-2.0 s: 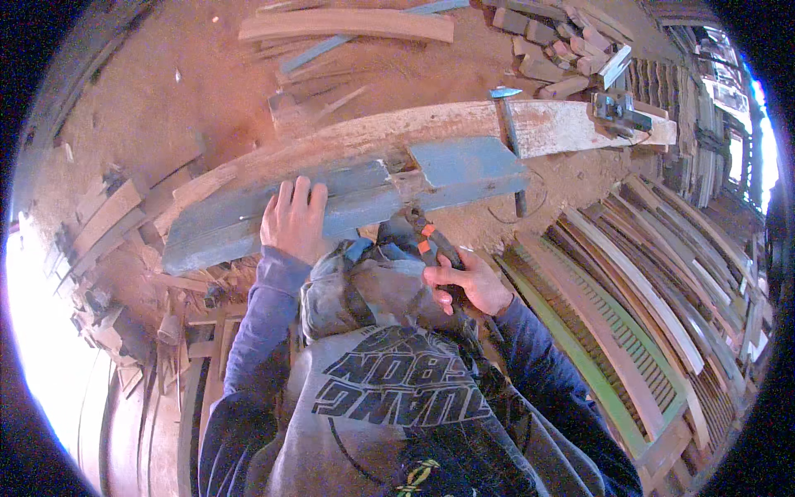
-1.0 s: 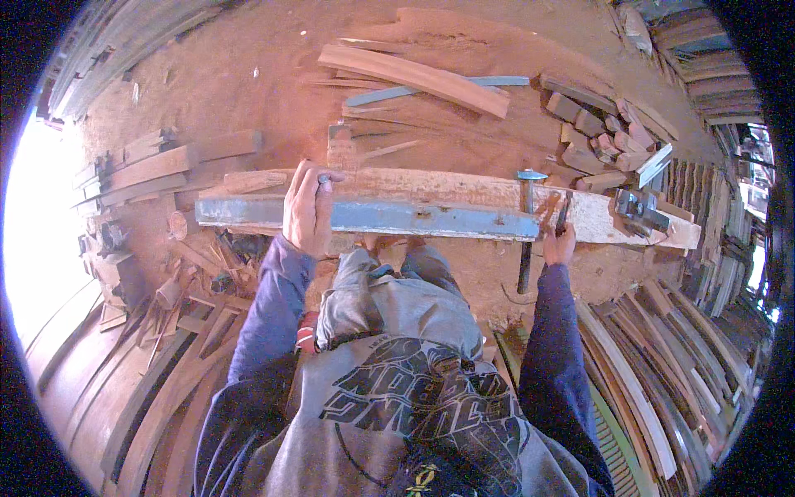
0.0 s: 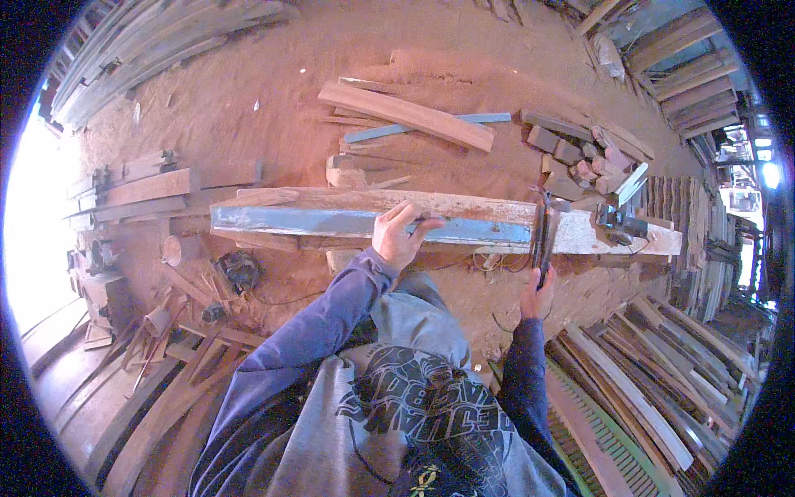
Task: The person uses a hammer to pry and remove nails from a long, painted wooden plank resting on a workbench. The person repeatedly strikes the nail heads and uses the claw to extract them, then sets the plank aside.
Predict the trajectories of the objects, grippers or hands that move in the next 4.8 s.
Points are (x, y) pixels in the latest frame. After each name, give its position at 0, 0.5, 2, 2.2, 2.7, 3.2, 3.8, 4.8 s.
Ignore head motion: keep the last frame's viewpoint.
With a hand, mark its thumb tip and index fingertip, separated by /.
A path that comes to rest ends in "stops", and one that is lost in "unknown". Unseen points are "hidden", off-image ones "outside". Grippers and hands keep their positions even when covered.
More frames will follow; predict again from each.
hammer with wooden handle: (547, 241) (511, 279) (487, 276) (540, 240) (526, 202) (489, 207) (489, 206) (483, 210)
thin metal nail punch: (429, 221) (439, 217) (446, 217) (443, 213) (437, 219) hidden hidden (398, 218)
left hand: (434, 221)/(429, 215) (443, 221)/(445, 211) (443, 227)/(447, 218) (439, 222)/(444, 211) (448, 218)/(438, 214) (417, 183)/(420, 212) (390, 241)/(383, 241) (420, 207)/(405, 211)
right hand: (536, 267)/(544, 260) (506, 310)/(513, 295) (503, 308)/(511, 306) (528, 273)/(520, 280) (501, 231)/(512, 229) (472, 246)/(493, 230) (473, 246)/(495, 235) (470, 251)/(486, 227)

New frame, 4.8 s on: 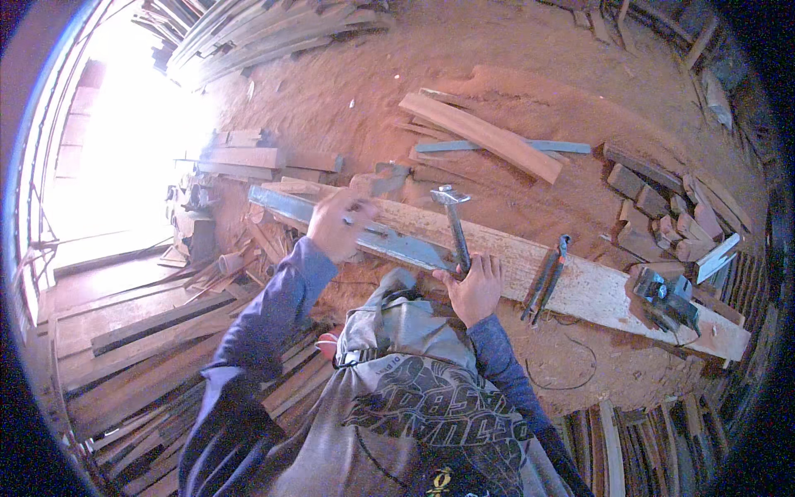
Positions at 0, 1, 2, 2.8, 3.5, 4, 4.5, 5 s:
blue painted wooden plank: (358, 232) (344, 225) (349, 226) (344, 224) stops
hammer with wooden handle: (458, 236) (459, 239) (467, 230) (463, 242) (408, 324) (382, 301) (388, 298) (480, 276)
thin metal nail punch: (353, 222) hidden hidden (391, 219) (417, 229) (424, 226) (431, 224) (405, 226)
left hand: (372, 218)/(368, 219) (369, 213)/(374, 215) (374, 202)/(377, 210) (395, 214)/(403, 208) (408, 235)/(422, 231) (414, 237)/(425, 236) (418, 232)/(431, 232) (407, 233)/(421, 235)
right hand: (435, 274)/(468, 256) (447, 271)/(474, 269) (444, 271)/(474, 268) (457, 268)/(482, 261) (404, 351)/(431, 335) (403, 340)/(437, 328) (403, 337)/(431, 325) (473, 305)/(484, 307)

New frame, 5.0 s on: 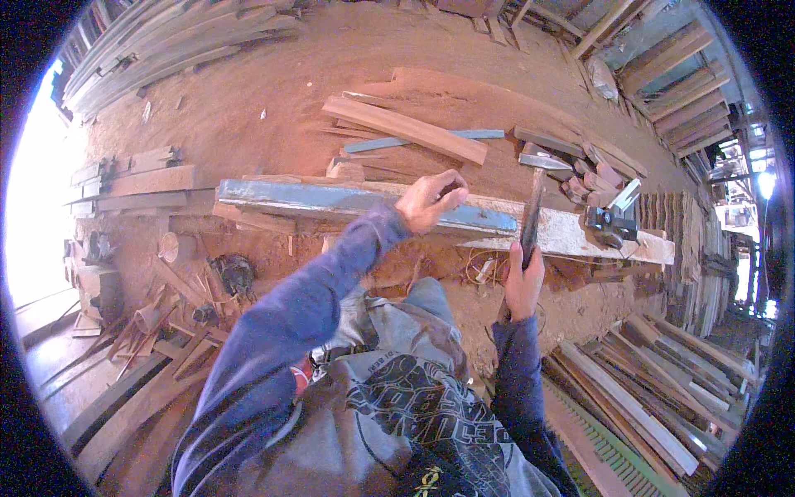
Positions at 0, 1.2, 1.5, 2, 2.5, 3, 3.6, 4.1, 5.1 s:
blue painted wooden plank: (369, 201) (367, 214) (375, 210) (378, 214) (380, 213) (380, 213) (368, 216) (370, 233) (367, 237)
pincers with orange bands: (530, 226) (530, 226) (530, 226) (530, 226) (530, 226) (530, 225) (556, 243) (447, 292) (418, 252)
hammer with wooden handle: (532, 214) (529, 195) (555, 212) (558, 233) (560, 241) stops
thin metal nail punch: (447, 190) (416, 210) (409, 214) hidden hidden hidden hidden hidden hidden
left hand: (459, 192)/(458, 198) (443, 175)/(429, 186) (415, 210)/(409, 206) (406, 220)/(405, 211) (365, 214)/(356, 219) (357, 221)/(333, 227) (344, 226)/(354, 187) (353, 239)/(356, 223) (358, 244)/(361, 237)
right hand: (512, 248)/(514, 251) (499, 222)/(506, 220) (540, 229)/(541, 234) (547, 248)/(550, 253) (550, 258)/(558, 255) (519, 245)/(534, 235) (544, 277)/(548, 268) (456, 350)/(441, 315) (463, 303)/(443, 282)

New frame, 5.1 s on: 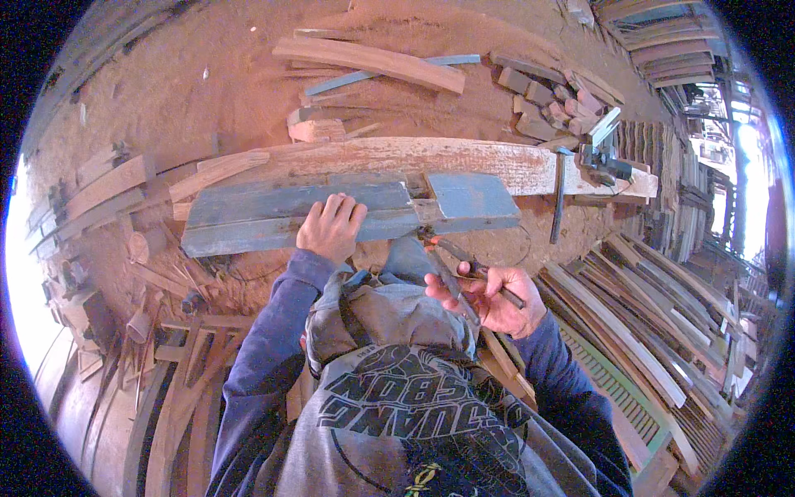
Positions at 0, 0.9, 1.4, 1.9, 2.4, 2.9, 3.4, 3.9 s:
blue painted wooden plank: (360, 209) (364, 210) (365, 210) (359, 214) (366, 205) (363, 181) (361, 184) (365, 194)
pincers with orange bands: (462, 268) (458, 214) (458, 216) (446, 187) (456, 228) (546, 194) (557, 170) (575, 181)
left hand: (352, 220)/(354, 211) (346, 219)/(349, 215) (344, 222)/(349, 209) (346, 226)/(349, 220) (347, 210)/(352, 199) (342, 185)/(353, 158) (338, 211)/(289, 215) (327, 175)/(287, 206)
right hand: (492, 289)/(469, 269) (490, 270)/(479, 258) (476, 267)/(473, 254) (457, 237)/(440, 248) (452, 274)/(446, 275) (510, 207)/(528, 207) (499, 191)/(518, 188) (511, 201)/(515, 195)

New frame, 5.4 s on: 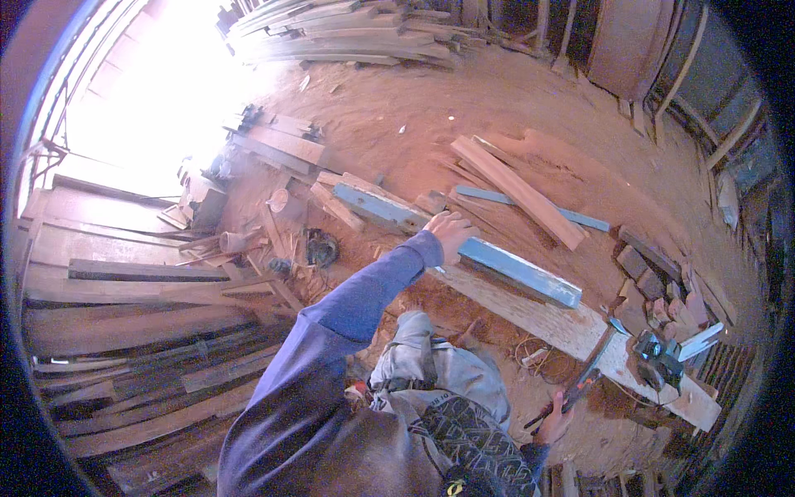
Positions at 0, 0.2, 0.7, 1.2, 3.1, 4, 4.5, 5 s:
blue painted wooden plank: (462, 246) (460, 244) (460, 245) (441, 254) (434, 260) (442, 241) (436, 235) (436, 235)
pincers with orange bands: (571, 398) (566, 390) (488, 341) (363, 288) (380, 243) (463, 353) (571, 309) (552, 330)
thin metal nail punch: hidden hidden hidden hidden hidden (340, 166) (385, 201) (389, 203)
left hand: (457, 256)/(475, 235) (448, 251)/(460, 210) (376, 218)/(389, 198) (373, 230)/(385, 218) (372, 237)/(382, 228) (364, 201)/(379, 180) (376, 177)/(386, 171) (394, 191)/(399, 186)
right hand: (560, 393)/(560, 396) (561, 380)/(562, 380) (486, 372)/(499, 350) (361, 329)/(376, 299) (401, 269)/(400, 262) (469, 360)/(472, 363) (553, 325)/(567, 326) (590, 369)/(599, 373)

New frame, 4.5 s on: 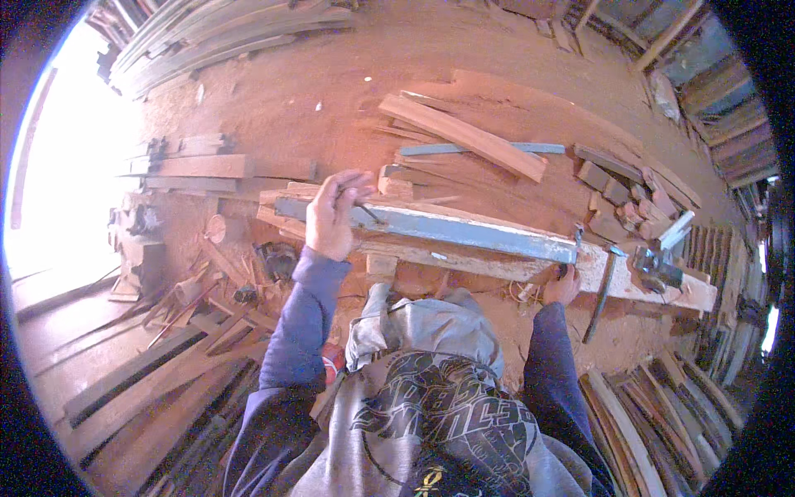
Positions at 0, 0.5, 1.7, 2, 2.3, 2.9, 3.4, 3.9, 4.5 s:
blue painted wooden plank: (429, 225) (429, 225) (429, 225) (429, 225) (429, 225) (429, 225) (424, 224) (424, 222) (403, 223)
pincers with orange bands: (575, 251) (560, 277) stops
hammer with wooden handle: (602, 291) (603, 281) (480, 311) (467, 323) (504, 338) (475, 268) (492, 214) (488, 213) (497, 218)
thin metal nail punch: (368, 212) (373, 212) (420, 214) (424, 223) (424, 222) (412, 208) (433, 209) hidden hidden
left hand: (348, 187)/(355, 174) (374, 196)/(375, 187) (411, 228)/(418, 221) (411, 235)/(420, 227) (409, 233)/(420, 227) (412, 221)/(417, 214) (426, 220)/(429, 212) (448, 223)/(438, 212) (439, 202)/(438, 215)
right hand: (556, 268)/(570, 265) (596, 292)/(604, 293) (464, 342)/(476, 328) (445, 329)/(456, 313) (464, 340)/(473, 325) (463, 285)/(478, 280) (465, 224)/(494, 218) (466, 222)/(494, 221) (473, 239)/(496, 226)

